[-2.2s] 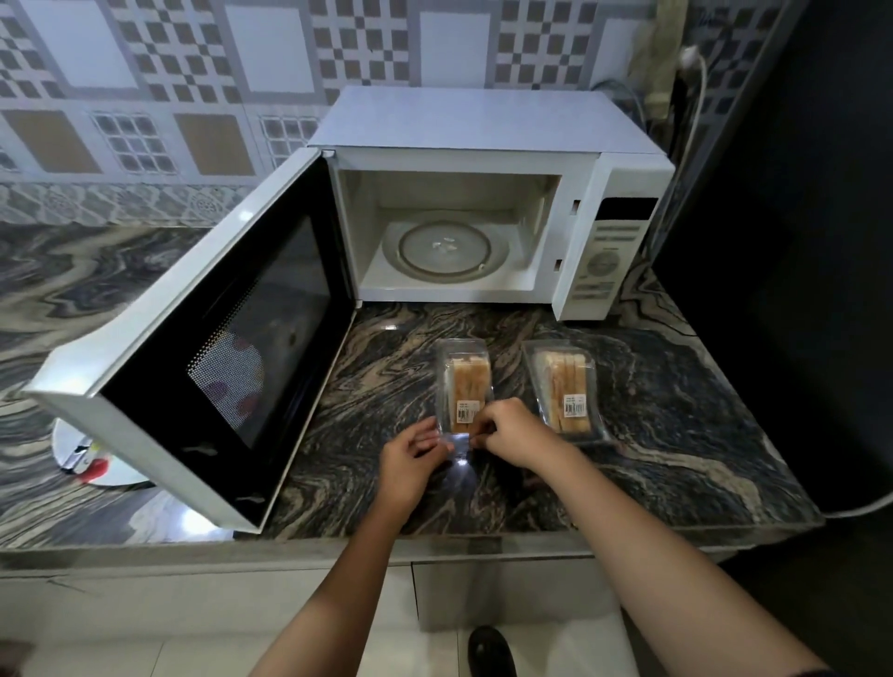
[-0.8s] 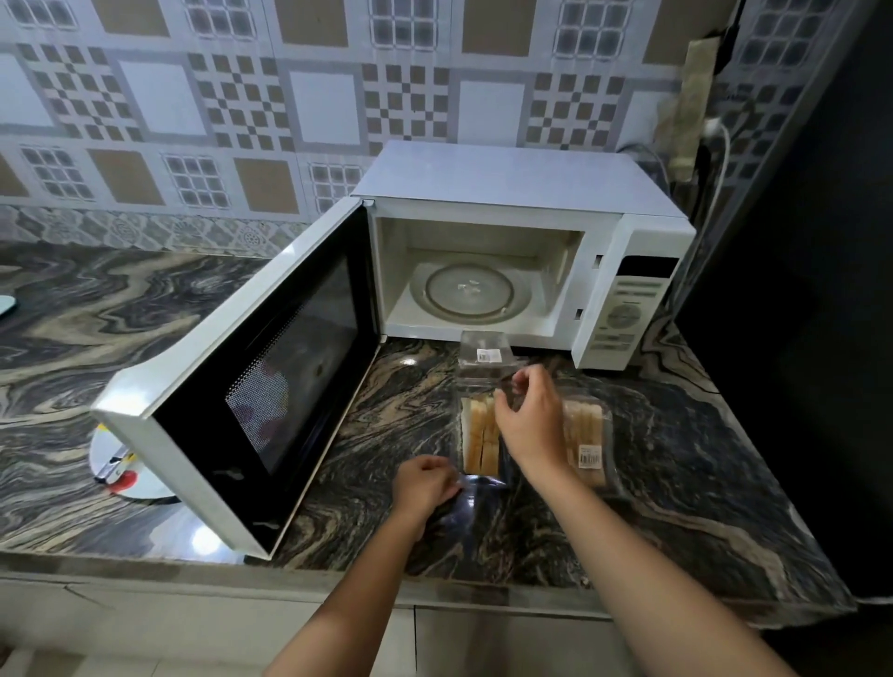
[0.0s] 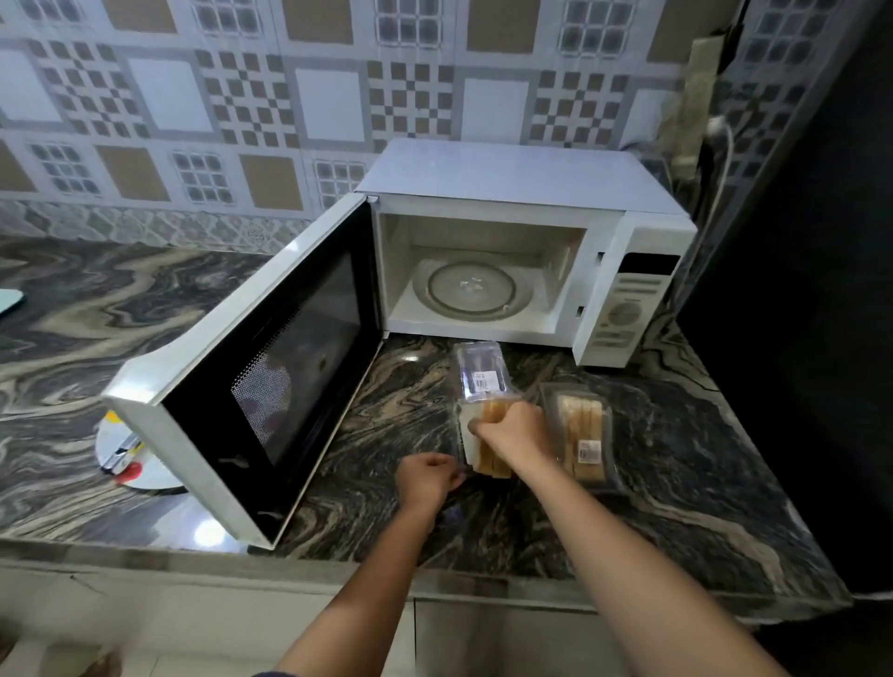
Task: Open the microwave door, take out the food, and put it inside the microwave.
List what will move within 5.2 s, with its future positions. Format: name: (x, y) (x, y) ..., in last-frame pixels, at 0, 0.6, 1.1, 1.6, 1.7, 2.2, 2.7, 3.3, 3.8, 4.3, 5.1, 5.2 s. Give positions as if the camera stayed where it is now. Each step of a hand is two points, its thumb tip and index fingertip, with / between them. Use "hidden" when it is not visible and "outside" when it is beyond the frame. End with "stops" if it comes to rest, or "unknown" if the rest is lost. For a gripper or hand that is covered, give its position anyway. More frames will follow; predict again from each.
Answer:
triangular sandwich: (487, 437) (571, 441) (544, 364) (511, 291) (513, 279) (499, 275) stops
left hand: (457, 470)/(462, 465) (458, 470)/(464, 467) (416, 421)/(422, 437) (435, 359)/(420, 344) (434, 362)/(420, 343) (431, 359)/(420, 336) (432, 367)/(421, 353) (455, 512)/(454, 497) (574, 505)/(572, 494) (570, 494)/(567, 485) stops
right hand: (466, 423)/(487, 432) (553, 430)/(586, 427) (527, 352)/(553, 353) (499, 278)/(517, 291) (497, 269)/(509, 281) (482, 269)/(506, 257) (513, 291)/(525, 288) (591, 465)/(589, 461) (590, 488)/(584, 490) (590, 482)/(587, 490) (598, 479)/(590, 483) (601, 464)/(591, 468)

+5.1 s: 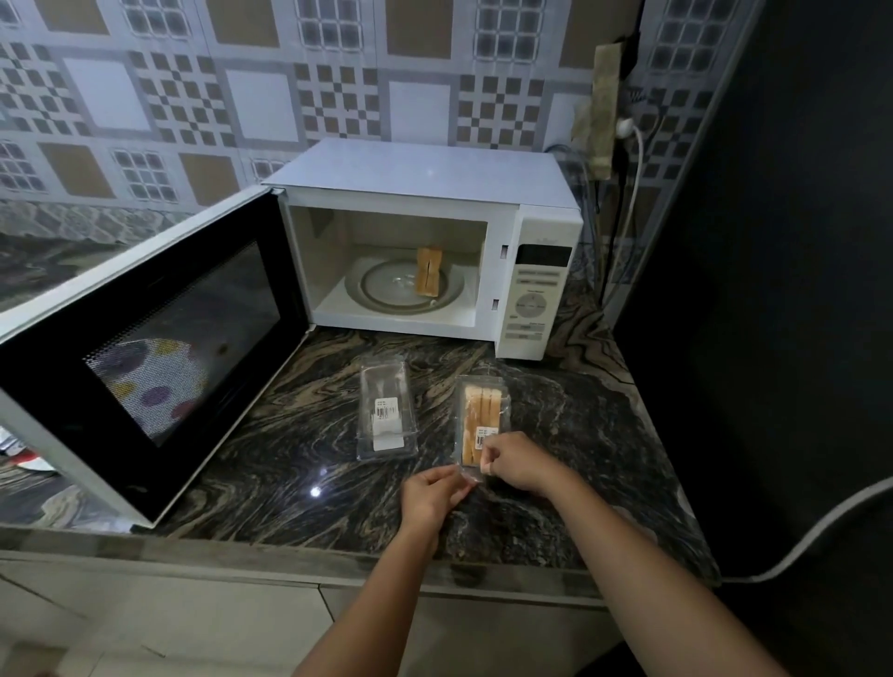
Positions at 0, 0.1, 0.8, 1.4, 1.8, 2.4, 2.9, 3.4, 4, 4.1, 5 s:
clear plastic sandwich container: (483, 423) (485, 421) (482, 417) (486, 398) (472, 395) (481, 407) stops
triangular sandwich: (481, 423) (481, 423) (481, 423) (480, 427) (503, 446) (580, 441) (480, 339) (406, 282) (390, 283) (391, 281) (397, 267)
left hand: (466, 482)/(465, 475) (465, 482)/(463, 474) (465, 477)/(466, 470) (464, 476)/(468, 469) (468, 466)/(470, 462) (466, 469)/(454, 465) (326, 476)/(301, 449) (344, 377)/(335, 354) (349, 354)/(347, 332) (350, 353)/(348, 332) (355, 368)/(351, 357)
right hand: (489, 464)/(480, 467) (490, 448)/(478, 451) (477, 386)/(504, 364) (462, 414)/(473, 405) (489, 438)/(513, 417) (568, 432)/(605, 415) (467, 334)/(506, 310) (390, 268)/(427, 259) (378, 267)/(404, 260) (377, 280)/(402, 268) (383, 275)/(420, 252)

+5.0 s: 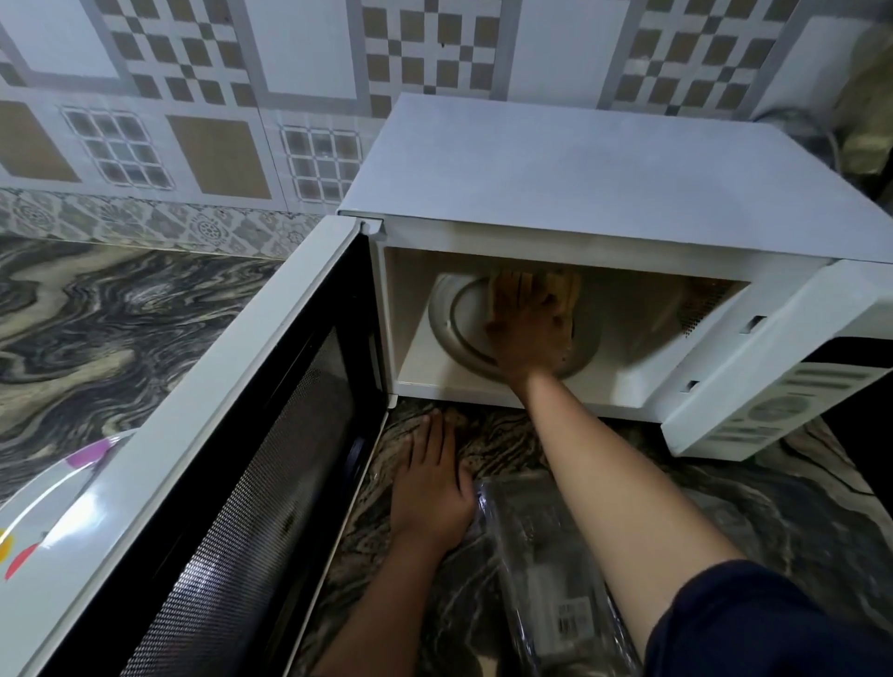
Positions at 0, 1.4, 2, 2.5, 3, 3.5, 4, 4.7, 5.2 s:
clear plastic sandwich container: (555, 575) (555, 575) (551, 585) (556, 612) (569, 623) (571, 640) outside stops
clear plastic sandwich container: (699, 579) (699, 579) (699, 579) (699, 579) (699, 579) (699, 579) (699, 579) (695, 584) (704, 610)
left hand: (463, 468)/(445, 436) (461, 464)/(449, 444) (529, 640)/(542, 664) (508, 665)/outside outside outside outside (695, 658)/outside outside
right hand: (493, 318)/(549, 282) (564, 412)/(576, 416) (593, 627)/(604, 619) outside outside outside outside (758, 668)/outside outside

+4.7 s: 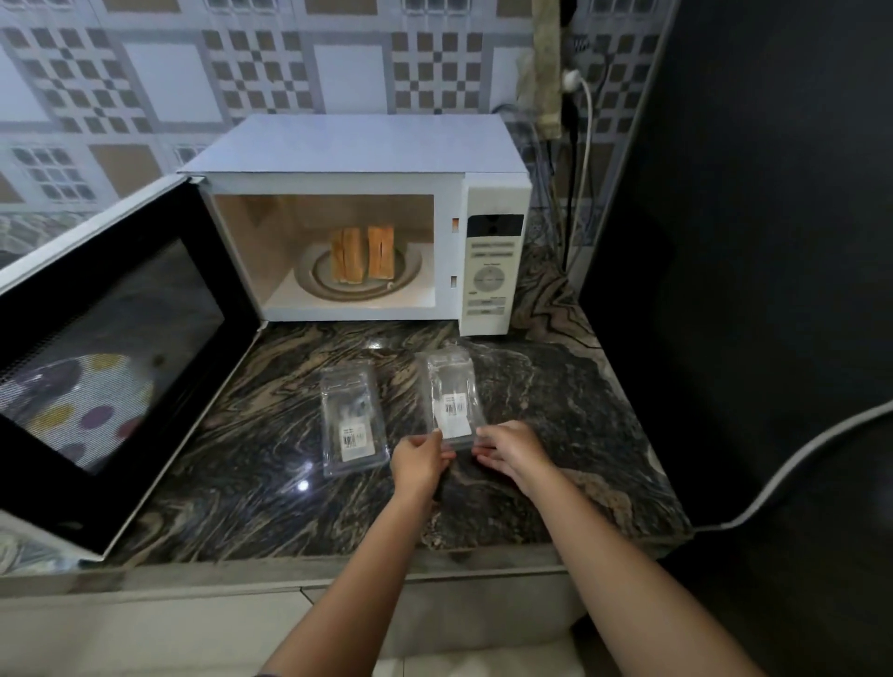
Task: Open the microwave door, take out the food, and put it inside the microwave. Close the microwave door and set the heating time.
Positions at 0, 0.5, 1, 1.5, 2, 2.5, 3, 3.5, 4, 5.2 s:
clear plastic sandwich container: (352, 419) (352, 419) (352, 419) (353, 413) (329, 407) (316, 343) (287, 128) (328, 116) stops
clear plastic sandwich container: (452, 398) (454, 410) (444, 411) (446, 407) (438, 397) (431, 341) (400, 120) (399, 114) (407, 111) (410, 114)
left hand: (437, 430)/(448, 445) (439, 452)/(440, 460) (368, 436)/(364, 433) (370, 429)/(314, 413) (347, 435)/(307, 403) (339, 369)/(287, 344) (311, 149)/(260, 124) (337, 120)/(301, 110) (347, 119)/(315, 127) outside
right hand: (479, 432)/(480, 435) (486, 456)/(487, 454) (478, 425)/(498, 420) (433, 423)/(478, 399) (440, 426)/(465, 389) (435, 373)/(462, 337) (405, 154)/(439, 122) (409, 121)/(421, 115) (411, 121)/(427, 122) outside

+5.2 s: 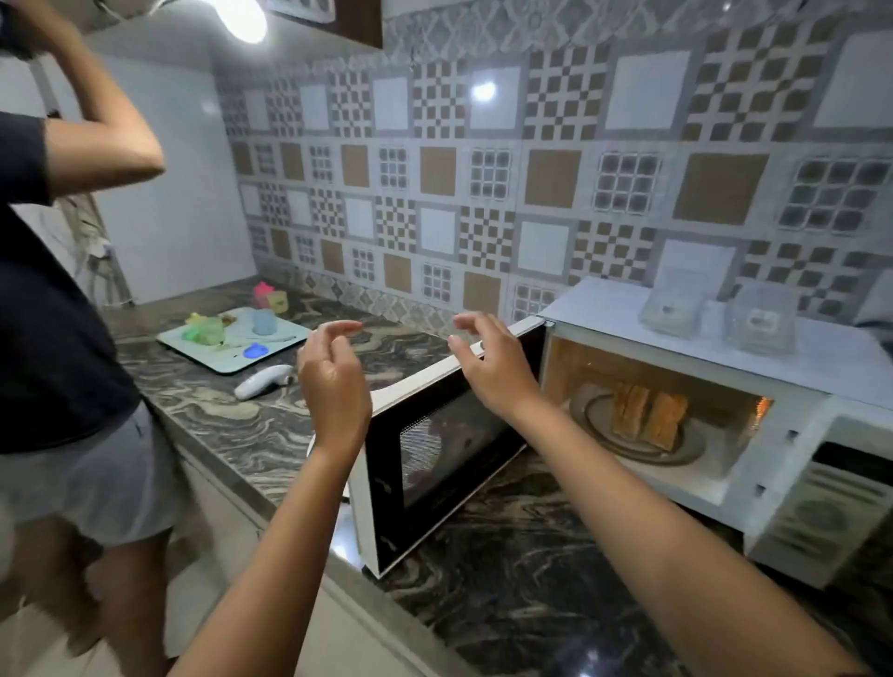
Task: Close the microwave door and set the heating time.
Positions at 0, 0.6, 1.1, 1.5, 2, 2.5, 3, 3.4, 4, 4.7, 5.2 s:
white microwave door with dark window: (449, 440) (507, 474) (623, 456) (629, 420) (624, 412) (631, 411) (622, 413) stops
left hand: (340, 342)/(365, 329) (458, 513)/(470, 496) (718, 539)/(722, 528) (772, 487)/(771, 499) (775, 471)/(772, 502) (779, 460)/(778, 488) (772, 464)/(757, 494) (779, 462)/(758, 491) (788, 458)/(767, 491) (786, 459)/(757, 492) (766, 477)/(755, 500)
right hand: (452, 334)/(451, 322) (473, 489)/(481, 445) (744, 504)/(756, 449) (790, 447)/(813, 417) (805, 431)/(861, 414) (803, 427)/(866, 425) (835, 490)/outside (799, 530)/(881, 502) (805, 529)/(880, 496) (817, 510)/(866, 498) (833, 519)/(868, 506)

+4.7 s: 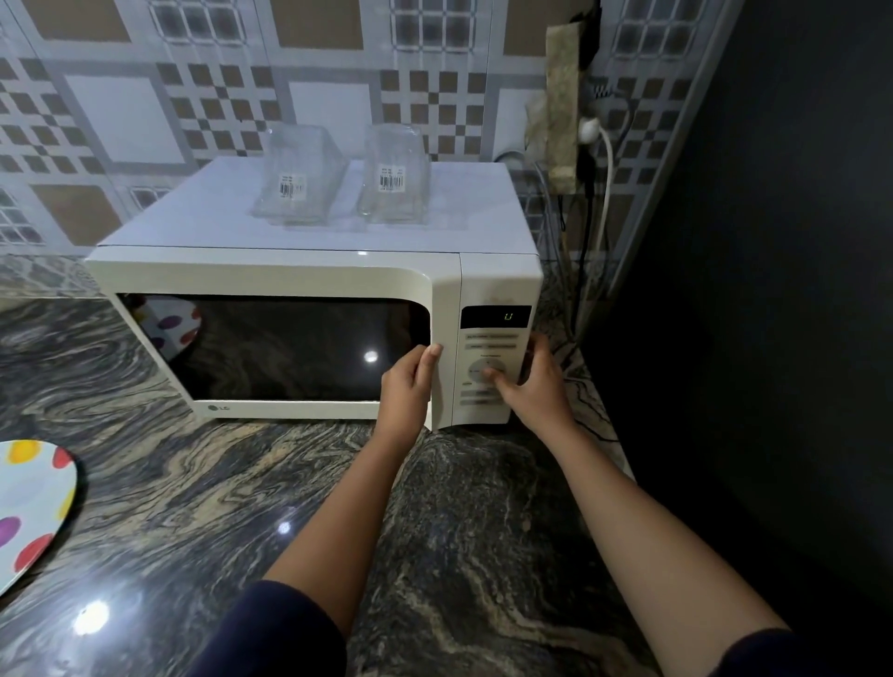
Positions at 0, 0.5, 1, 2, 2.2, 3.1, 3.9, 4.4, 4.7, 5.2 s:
left hand: (438, 341)/(435, 375) (434, 360)/(435, 385) (420, 471)/(405, 439) (414, 479)/(402, 438) (415, 479)/(403, 439) (415, 480)/(403, 438) (416, 479)/(402, 437) (416, 479)/(402, 437) (416, 479)/(404, 436) (419, 453)/(407, 431)
right hand: (483, 368)/(516, 338) (495, 371)/(518, 344) (497, 466)/(513, 436) (502, 474)/(514, 439) (502, 473)/(515, 439) (502, 476)/(514, 438) (499, 460)/(514, 432) (475, 409)/(507, 377) (475, 408)/(508, 376) (496, 355)/(537, 310)

